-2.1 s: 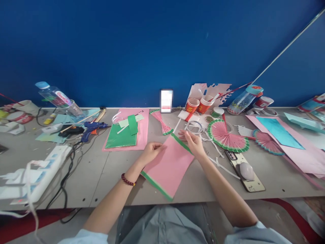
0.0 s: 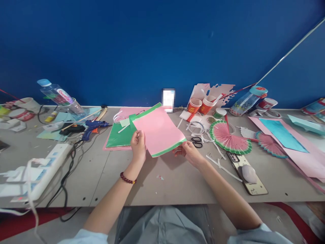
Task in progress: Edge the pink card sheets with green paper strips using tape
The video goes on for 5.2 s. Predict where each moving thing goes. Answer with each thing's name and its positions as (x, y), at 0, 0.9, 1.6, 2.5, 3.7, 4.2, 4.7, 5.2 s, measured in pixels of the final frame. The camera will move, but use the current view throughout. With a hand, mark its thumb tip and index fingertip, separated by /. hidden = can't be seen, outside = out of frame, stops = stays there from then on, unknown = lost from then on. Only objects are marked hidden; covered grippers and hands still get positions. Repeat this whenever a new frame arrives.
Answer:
pink card sheet with green edges: (158, 131) (163, 157) stops
wide green paper strip: (132, 124) (132, 124) (132, 123) (133, 123) (147, 126) (148, 126) stops
black-handled scissors: (194, 142) (194, 142) (194, 142) (191, 141) (158, 149) (159, 148) stops
left hand: (142, 131)/(143, 134) (146, 134)/(146, 133) (135, 130)/(132, 125) (132, 129)/(130, 123) (154, 133)/(153, 131) stops
right hand: (184, 142)/(175, 144) (186, 140)/(181, 137) (191, 139)/(188, 138) (199, 142)/(198, 142) (163, 159)/(164, 155) (164, 158)/(165, 154) stops

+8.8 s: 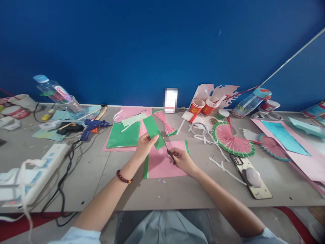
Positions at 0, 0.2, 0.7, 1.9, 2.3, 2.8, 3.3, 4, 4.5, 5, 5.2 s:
wide green paper strip: (154, 131) (154, 132) (155, 132) (156, 132) (157, 134) (159, 137) stops
left hand: (159, 136)/(158, 138) (159, 136)/(158, 137) (160, 137)/(159, 138) (161, 138)/(159, 140) (162, 139)/(159, 143) (164, 140)/(160, 144) (164, 140)/(161, 145) (165, 142)/(159, 146) (165, 142)/(160, 146) stops

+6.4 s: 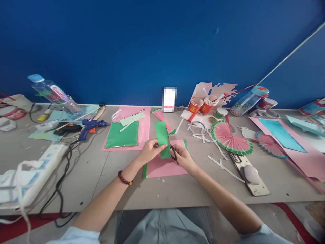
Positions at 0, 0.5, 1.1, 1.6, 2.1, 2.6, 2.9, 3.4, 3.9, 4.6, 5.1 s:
wide green paper strip: (163, 139) (163, 139) (164, 140) (164, 140) (165, 141) (168, 144) (148, 127) (136, 125) (134, 123) (133, 129) (133, 129)
black-handled scissors: (171, 146) (171, 146) (172, 146) (172, 146) (173, 146) (175, 146) (174, 144) (172, 147) (169, 151) (169, 151) (178, 141)
left hand: (168, 148)/(165, 149) (168, 148)/(165, 149) (169, 149)/(167, 149) (170, 149)/(167, 150) (170, 150)/(168, 151) (171, 152)/(169, 153) (151, 132)/(149, 136) (140, 132)/(138, 136) (151, 132)/(151, 127) (157, 135)/(159, 134) (156, 137)/(157, 134)
right hand: (170, 149)/(171, 153) (169, 149)/(171, 153) (170, 149)/(172, 153) (170, 148)/(172, 153) (170, 148)/(173, 153) (173, 146)/(174, 151) (174, 145)/(174, 151) (175, 148)/(173, 154) (170, 154)/(171, 158) (169, 155)/(171, 160) (177, 145)/(178, 149)

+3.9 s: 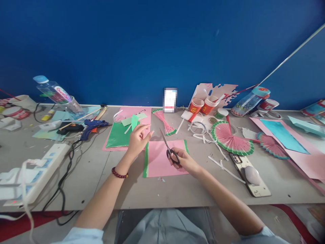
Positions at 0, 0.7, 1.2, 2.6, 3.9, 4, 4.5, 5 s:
pink card sheet with green edges: (166, 159) (166, 159) (166, 159) (166, 159) (166, 159) (168, 159) (177, 166) (182, 168)
black-handled scissors: (169, 150) (168, 151) (178, 141) (191, 136) (191, 136) (191, 136) (191, 136) hidden
thin pale green paper sliver: hidden (158, 136) (157, 137) (165, 162) (174, 151) (183, 148) (183, 145) (183, 141)
left hand: (151, 132)/(152, 127) (157, 135)/(159, 134) (157, 137)/(158, 134) (167, 164)/(176, 140) (169, 153)/(172, 145) (169, 154)/(173, 150) (172, 165)/(176, 155) (176, 168)/(176, 156)
right hand: (171, 153)/(172, 158) (169, 155)/(171, 160) (177, 145)/(178, 149) (180, 149)/(177, 150) (178, 152)/(180, 153) (183, 146)/(184, 149) (191, 137)/(192, 141) (187, 141)/(188, 144)

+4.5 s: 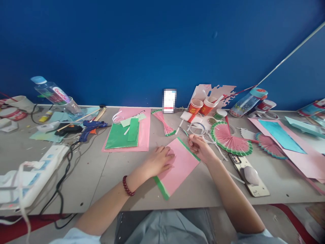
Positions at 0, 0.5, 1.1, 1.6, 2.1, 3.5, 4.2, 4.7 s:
pink card sheet with green edges: (177, 167) (182, 169) (187, 168) stops
thin pale green paper sliver: (183, 145) (183, 142) (172, 145) (171, 145) (171, 145) hidden hidden hidden
right hand: (190, 138)/(191, 141) (187, 142)/(188, 145) (175, 144)/(176, 146) stops

